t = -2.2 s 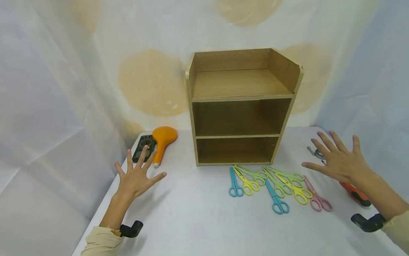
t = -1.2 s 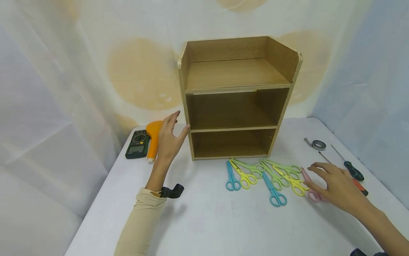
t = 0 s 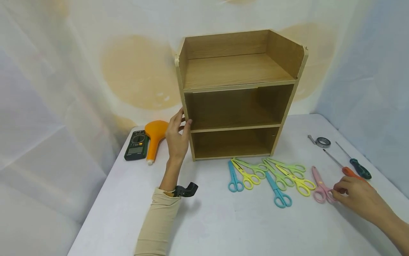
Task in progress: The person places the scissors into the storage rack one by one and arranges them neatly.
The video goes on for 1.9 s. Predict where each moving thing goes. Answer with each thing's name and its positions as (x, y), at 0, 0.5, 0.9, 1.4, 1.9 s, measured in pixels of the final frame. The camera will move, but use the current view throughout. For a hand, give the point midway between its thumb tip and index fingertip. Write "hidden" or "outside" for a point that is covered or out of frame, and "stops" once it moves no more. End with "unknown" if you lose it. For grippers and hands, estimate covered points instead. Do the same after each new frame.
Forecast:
pink scissors: (321, 186) (320, 176) (310, 162) (289, 141) (269, 115)
right hand: (334, 194) (333, 186) (325, 172) (306, 152) (288, 127)

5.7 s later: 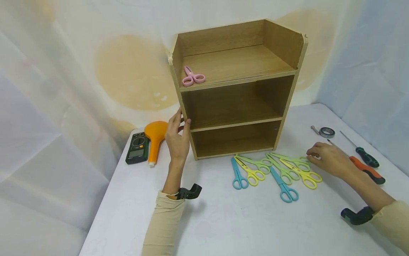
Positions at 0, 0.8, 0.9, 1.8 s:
light green scissors: (292, 161) (295, 160) (296, 161) (274, 128)

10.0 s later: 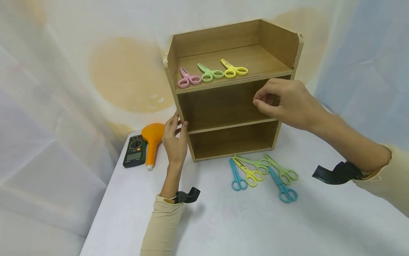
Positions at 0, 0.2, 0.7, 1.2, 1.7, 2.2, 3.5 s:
light green scissors: (282, 170) (282, 170) (282, 170) (282, 170) (282, 169) (287, 164) (253, 58)

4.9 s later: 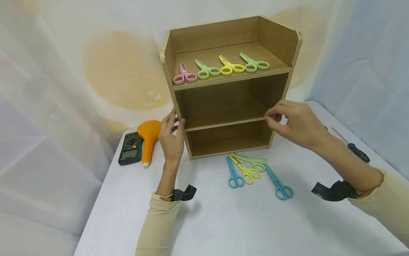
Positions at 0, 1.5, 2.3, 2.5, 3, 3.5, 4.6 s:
light green scissors: (252, 161) (252, 161) (249, 156) (244, 144) (212, 120) (197, 117) (194, 117)

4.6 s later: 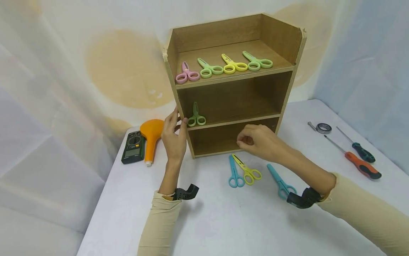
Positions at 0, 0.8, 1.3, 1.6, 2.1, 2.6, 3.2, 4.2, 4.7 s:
yellow scissors: (247, 171) (246, 170) (247, 170) (248, 171) (244, 159) (225, 121) (214, 111) stops
right hand: (240, 144) (256, 174) (258, 172) (260, 174) (259, 162) (241, 123) (226, 114) (247, 137) (251, 167)

